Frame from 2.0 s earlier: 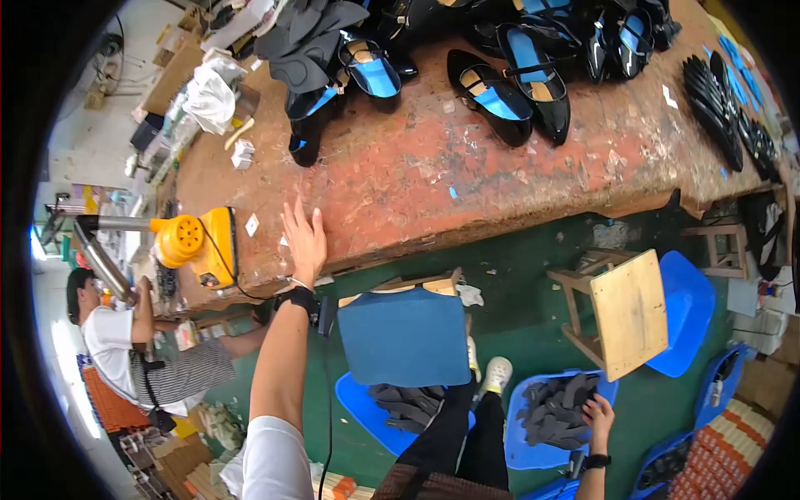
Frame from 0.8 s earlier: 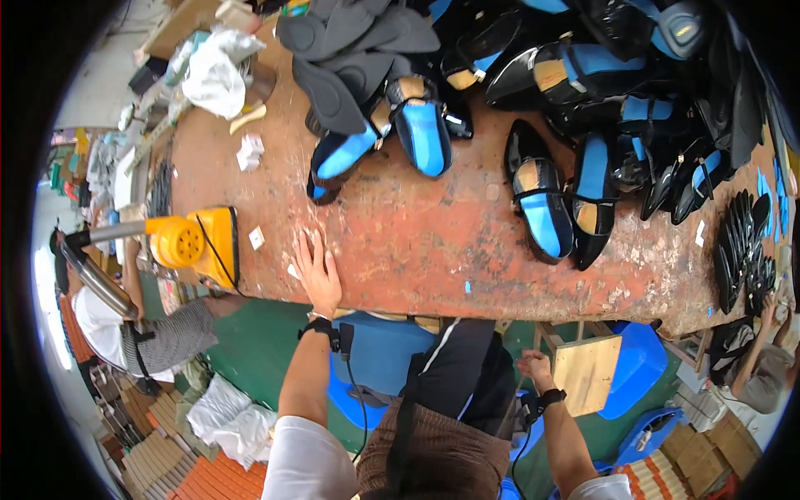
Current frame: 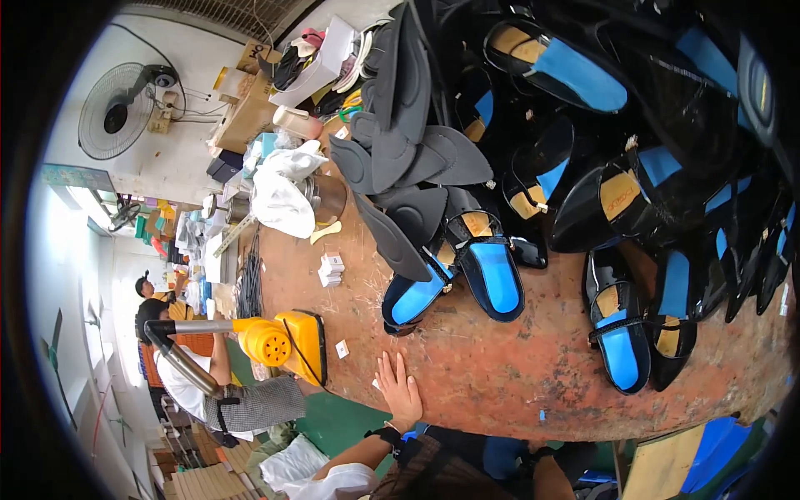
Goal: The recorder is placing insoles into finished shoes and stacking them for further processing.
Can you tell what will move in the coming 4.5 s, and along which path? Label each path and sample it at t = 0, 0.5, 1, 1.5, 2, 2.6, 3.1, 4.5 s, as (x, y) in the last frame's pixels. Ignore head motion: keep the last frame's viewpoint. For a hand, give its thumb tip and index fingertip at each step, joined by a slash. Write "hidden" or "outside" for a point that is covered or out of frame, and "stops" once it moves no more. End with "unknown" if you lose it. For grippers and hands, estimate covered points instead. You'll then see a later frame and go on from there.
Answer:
black patent strap shoe: (616, 319) (616, 319) (616, 319) (632, 317) (537, 357) (543, 359) (534, 352) (454, 379)
left hand: (412, 379)/(398, 355) (415, 374)/(402, 350) (312, 428)/(342, 399) (250, 435)/(280, 406) (345, 488)/(343, 473) (484, 439)/(499, 427) (515, 404)/(512, 394) (417, 409)/(411, 403)
right hand: (518, 423)/(516, 420) (560, 423)/(560, 416) (577, 449)/(589, 435) (618, 372)/(627, 362) (533, 384)/(540, 368) unknown

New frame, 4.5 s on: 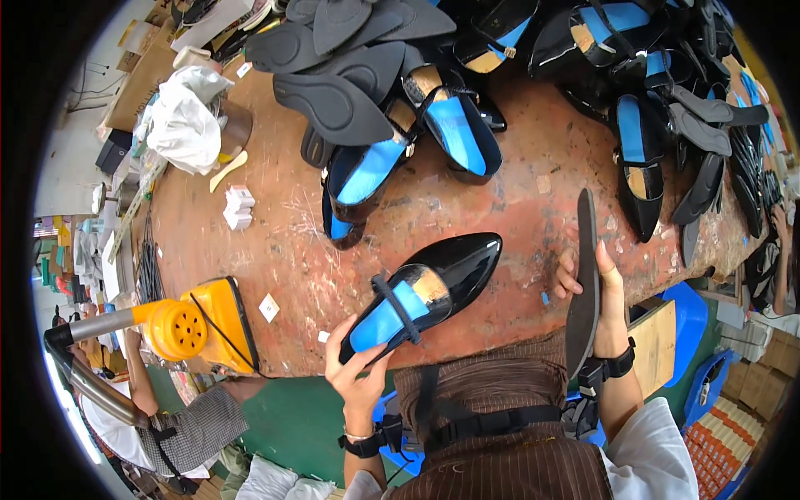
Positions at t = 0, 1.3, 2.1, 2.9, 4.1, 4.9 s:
black patent strap shoe: (422, 295) (303, 201) stops
black patent strap shoe: (452, 121) (456, 277) (417, 317) (419, 317) (440, 283) (442, 280)
black padded insole: (582, 285) (629, 279) (450, 304) (440, 312) (445, 301) (447, 282)
left hand: (388, 352)/(380, 345) (429, 360)/(411, 357) (423, 365)/(328, 324) (424, 367)/(350, 313) (469, 362)/(459, 332) (477, 362)/(471, 340)
right hand: (602, 244)/(565, 230) (642, 272)/(605, 251) (428, 349)/(419, 327) (424, 349)/(407, 331) (456, 300)/(446, 271) (458, 301)/(446, 263)

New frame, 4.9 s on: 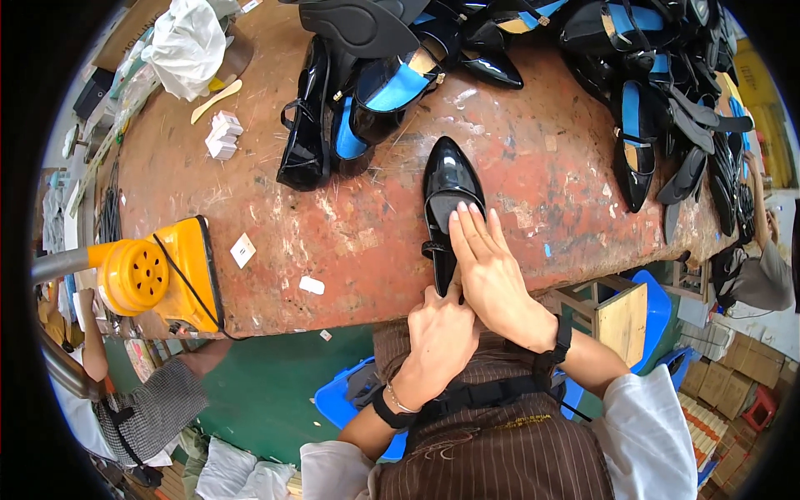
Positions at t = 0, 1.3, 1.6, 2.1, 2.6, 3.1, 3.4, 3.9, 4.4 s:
black patent strap shoe: (452, 219) (272, 271) (273, 279) stops
black patent strap shoe: (634, 144) (634, 144) (634, 144) (573, 204) (497, 209) (497, 209) (497, 209) (458, 250) (445, 246)
black padded insole: (452, 225) (269, 277) (269, 282) (269, 289) (270, 296) stops
black padded insole: hidden (661, 178) (646, 210) (631, 258) (583, 243) (616, 263) (600, 285) (525, 237) (466, 257)
black padded insole: hidden (693, 177) (696, 184) (684, 207) (625, 159) (627, 185) stops
black padded insole: hidden hidden (686, 175) (658, 186) (584, 147) (601, 200) stops
black padded insole: hidden hidden hidden (650, 149) (556, 99) (561, 117) (554, 111) stops
pair of overlapping black insoles: hidden hidden (652, 166) (622, 201) (547, 188) (556, 172) (560, 164) stops
left hand: (476, 316)/(470, 292) (315, 347)/(293, 319) (545, 178)/(587, 131) (558, 252)/(565, 227) (550, 217)/(524, 169) (561, 163)/(534, 125) (434, 244)/(436, 209) (414, 308)/(350, 253) (431, 318)/(317, 271)
right hand: (464, 246)/(457, 202) (660, 195)/(671, 200) (657, 209)/(663, 197) (633, 251)/(639, 205) (573, 228)/(562, 178) (613, 270)/(608, 246) (620, 277)/(582, 275) (495, 274)/(482, 256) (447, 292)/(439, 282)

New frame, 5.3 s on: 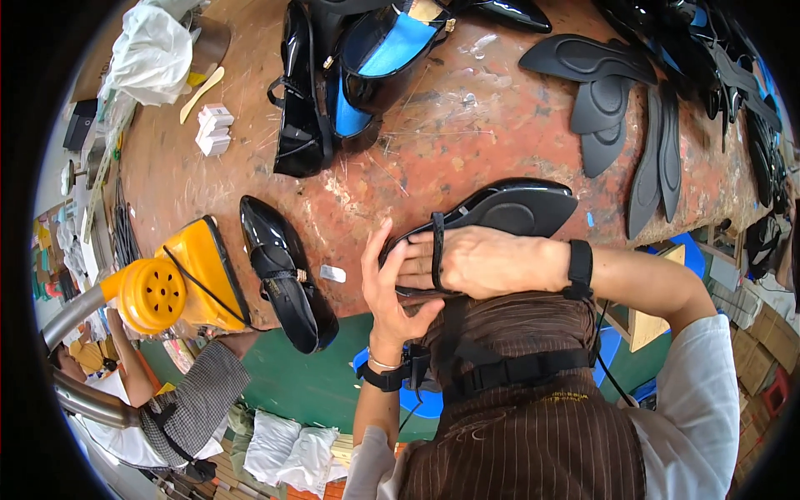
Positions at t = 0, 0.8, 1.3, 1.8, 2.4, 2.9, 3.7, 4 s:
black patent strap shoe: (469, 237) (488, 209) (494, 193) (494, 188) (484, 180) (432, 235) (262, 256) (262, 256)
black patent strap shoe: (398, 40) (398, 40) (398, 40) (398, 40) (398, 40) (398, 40) (398, 40) (484, 104)
black padded insole: (488, 225) (491, 223) (491, 212) (493, 205) (486, 198) (428, 257) (264, 275) (264, 275)
black padded insole: (670, 152) (670, 152) (670, 152) (670, 152) (670, 152) (670, 152) (690, 130) (716, 173)
left hand: (448, 296)/(395, 236) (493, 295)/(497, 255) (495, 296)/(499, 257) (491, 299)/(502, 257) (499, 293)/(498, 267) (420, 351)/(408, 333) (440, 137)/(401, 78) (445, 212)/(437, 198)
right hand: (439, 286)/(405, 270) (504, 196)/(494, 151) (498, 219)/(491, 190) (494, 202)/(491, 151) (480, 188)/(480, 156) (633, 160)/(626, 137) (692, 144)/(694, 117) (736, 182)/(698, 147)

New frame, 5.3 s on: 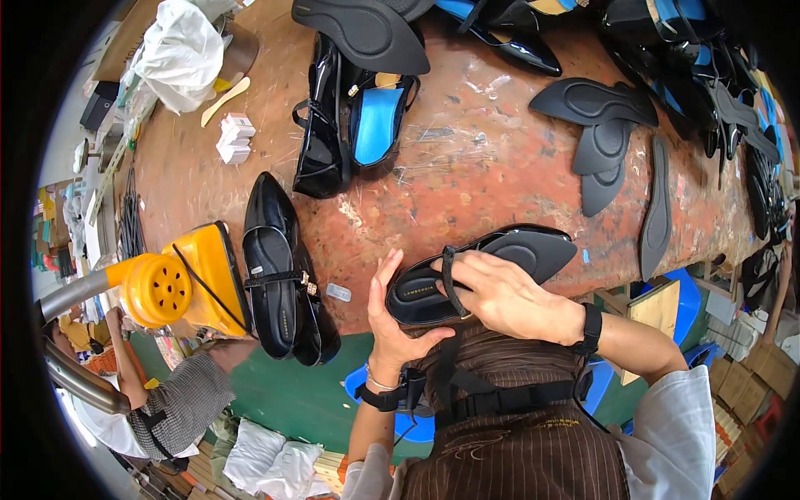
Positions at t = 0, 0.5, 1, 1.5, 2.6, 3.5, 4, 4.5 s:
black patent strap shoe: (318, 322) (318, 322) (318, 322) (318, 322) (318, 322) (318, 322) (298, 269) (259, 275)
black patent strap shoe: (274, 266) (274, 266) (274, 266) (274, 266) (274, 266) (274, 266) (273, 273) (239, 279)
black patent strap shoe: (469, 275) (473, 279) (502, 242) (510, 238) (514, 234) (236, 275) (238, 285) (214, 285)
black padded insole: (488, 269) (486, 275) (510, 264) (511, 255) (516, 252) (242, 307) (241, 306) hidden
black padded insole: (656, 209) (656, 209) (656, 209) (656, 209) (656, 209) (657, 192) (661, 209) (683, 203)
left hand: (454, 332)/(369, 266) (417, 299)/(409, 285) (514, 332)/(506, 300) (528, 338)/(522, 309) (526, 336)/(519, 309) (310, 338)/(278, 336) (318, 329)/(294, 333) (290, 327)/(249, 320)
right hand: (463, 308)/(447, 289) (475, 311)/(449, 292) (514, 241)/(524, 217) (521, 263)/(509, 220) (502, 228)/(502, 210) (645, 210)/(664, 187) (665, 206)/(671, 191) (687, 207)/(680, 175)

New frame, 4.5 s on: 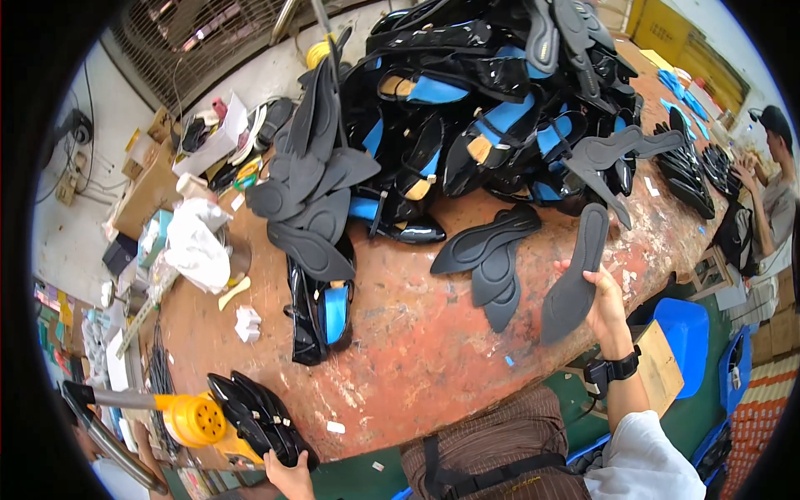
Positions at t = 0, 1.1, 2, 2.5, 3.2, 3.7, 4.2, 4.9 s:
black patent strap shoe: (488, 140) (410, 392) (410, 400) (410, 400) (421, 375) (424, 362) stops
black padded insole: (575, 275) (521, 354) (432, 397) (435, 389) (421, 363) (430, 371) stops
left hand: (306, 455)/(273, 450) (454, 394)/(430, 366) (420, 442)/(341, 413) (406, 438)/(365, 405) (449, 427)/(427, 397) (460, 423)/(449, 406) stops
right hand: (585, 274)/(573, 251) (521, 372)/(507, 353) (421, 425)/(405, 414) (407, 430)/(379, 423) (412, 349)/(403, 324) (434, 375)/(418, 350) (437, 381)/(416, 347) (421, 361)/(420, 341)

